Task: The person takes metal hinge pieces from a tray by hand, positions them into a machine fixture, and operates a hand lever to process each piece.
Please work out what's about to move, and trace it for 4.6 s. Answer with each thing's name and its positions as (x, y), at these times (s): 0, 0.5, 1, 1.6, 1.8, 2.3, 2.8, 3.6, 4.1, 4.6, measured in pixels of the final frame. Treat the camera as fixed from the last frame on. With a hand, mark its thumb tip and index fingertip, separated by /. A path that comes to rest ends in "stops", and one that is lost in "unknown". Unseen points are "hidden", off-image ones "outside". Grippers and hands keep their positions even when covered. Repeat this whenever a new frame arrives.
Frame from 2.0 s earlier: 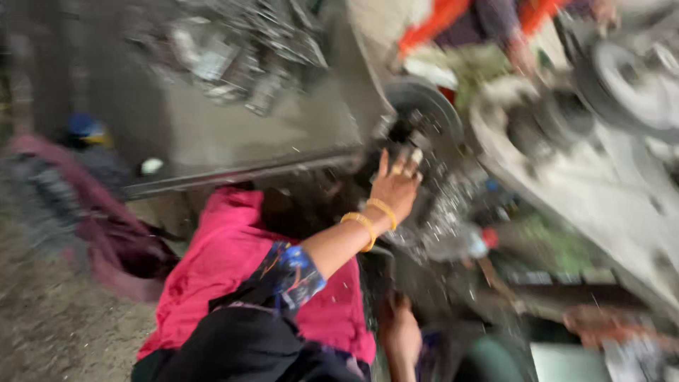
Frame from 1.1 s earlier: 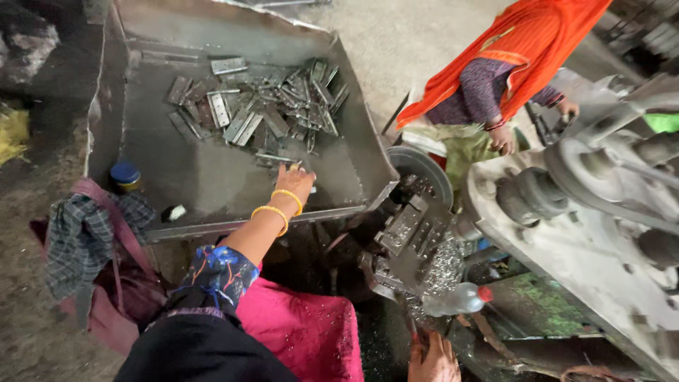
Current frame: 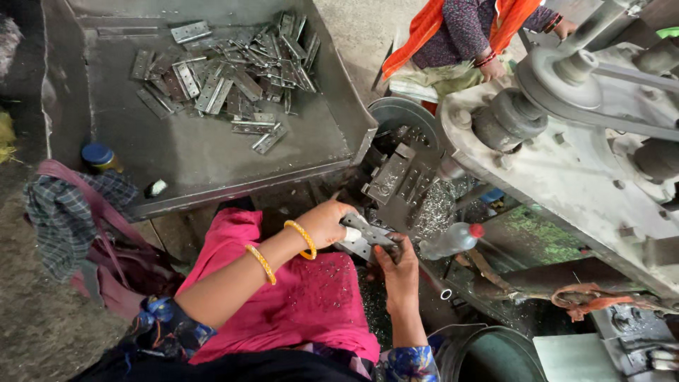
metal hand lever: (431, 279) (416, 264) (404, 268) (390, 291) (400, 288) (396, 271) (389, 276) (391, 282) (388, 294) (402, 276)
steel hinge pieces: (368, 238) (407, 211) (405, 192) (407, 194) (410, 195) (411, 184) hidden hidden hidden hidden
left hand: (356, 242)/(361, 231) (406, 235)/(411, 218) (398, 211)/(399, 201) (403, 214)/(404, 202) (400, 218)/(402, 207) (399, 206)/(401, 196) (400, 199)/(409, 183) (407, 193)/(411, 180) (406, 194)/(411, 180) (385, 239)/(391, 224)
right hand: (379, 246)/(385, 238) (419, 277)/(427, 272) (406, 283)/(419, 279) (388, 302)/(396, 311) (396, 302)/(409, 301) (397, 290)/(408, 290) (388, 296)/(394, 300) (386, 296)/(396, 305) (380, 305)/(391, 313) (399, 287)/(413, 288)

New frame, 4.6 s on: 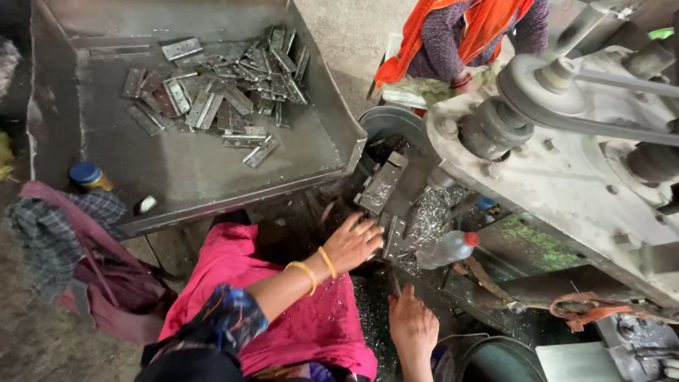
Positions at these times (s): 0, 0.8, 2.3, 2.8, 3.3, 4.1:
steel hinge: (261, 151) (261, 151) (261, 151) (261, 151) (261, 151) (279, 159)
left hand: (378, 247)/(383, 232) (391, 218)/(392, 201) (397, 206)/(400, 194) (396, 206)/(402, 193) (397, 198)/(401, 181) (277, 168)/(278, 163)
right hand: (391, 297)/(406, 297) (386, 287)/(403, 286) (375, 308)/(381, 306) (392, 307)/(379, 312) (377, 305)/(389, 307) (400, 273)/(415, 270)

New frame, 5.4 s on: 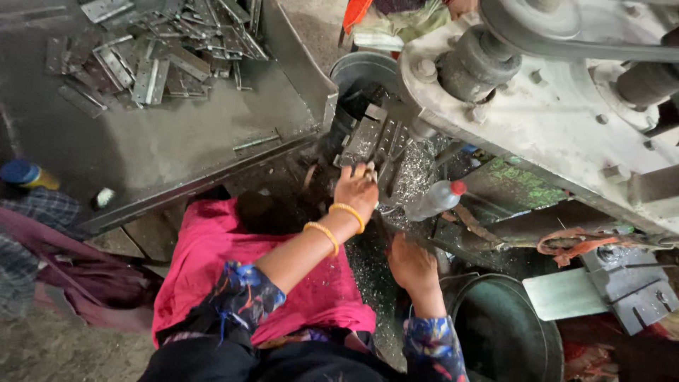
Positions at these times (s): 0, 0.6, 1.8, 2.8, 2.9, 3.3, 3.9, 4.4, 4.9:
metal hand lever: (387, 236) (381, 246) (375, 246) (384, 255) (380, 242) (373, 251) (377, 259) (369, 253) (380, 243)
steel hinge: (370, 170) (380, 149) hidden hidden hidden hidden hidden hidden hidden
left hand: (373, 187)/(374, 175) (376, 175)/(377, 160) (379, 162)/(384, 145) (382, 192)/(383, 175) (376, 193)/(378, 171) (376, 180)/(373, 161) (371, 181)/(374, 167) (374, 171)/(377, 157) (377, 164)/(382, 146)
right hand: (389, 248)/(400, 239) (379, 263)/(393, 263) (377, 268)/(389, 268) (378, 268)/(392, 253) (379, 261)/(394, 251) (374, 263)/(391, 257) (368, 278)/(378, 277) (369, 270)/(380, 274) (385, 257)/(397, 250)

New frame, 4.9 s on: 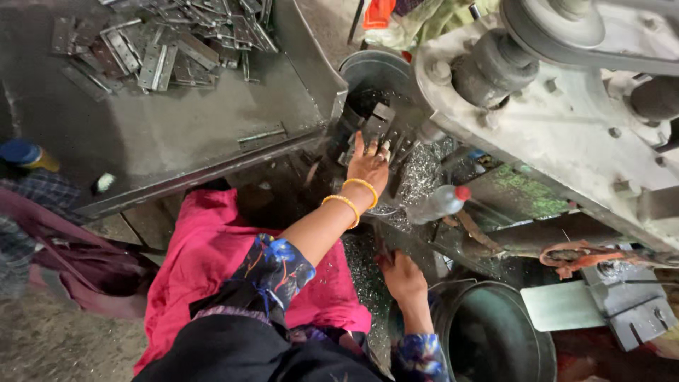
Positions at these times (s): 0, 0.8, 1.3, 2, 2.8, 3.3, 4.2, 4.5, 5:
steel hinge: (261, 137) (261, 137) (250, 136) (299, 152) (383, 178) (386, 162) (386, 145) hidden hidden
left hand: (380, 165)/(386, 147) (375, 157)/(385, 138) (261, 152)/(252, 131) (297, 134)/(308, 121) (374, 189)/(374, 167) (377, 185)/(375, 178) (380, 166)/(381, 152) (381, 164)/(381, 153) (388, 158)/(388, 144)
right hand: (385, 258)/(397, 251) (384, 263)/(408, 257) (397, 244)/(415, 234) (399, 234)/(415, 226) (407, 228)/(418, 214) (377, 265)/(393, 251) (370, 271)/(378, 273) stops

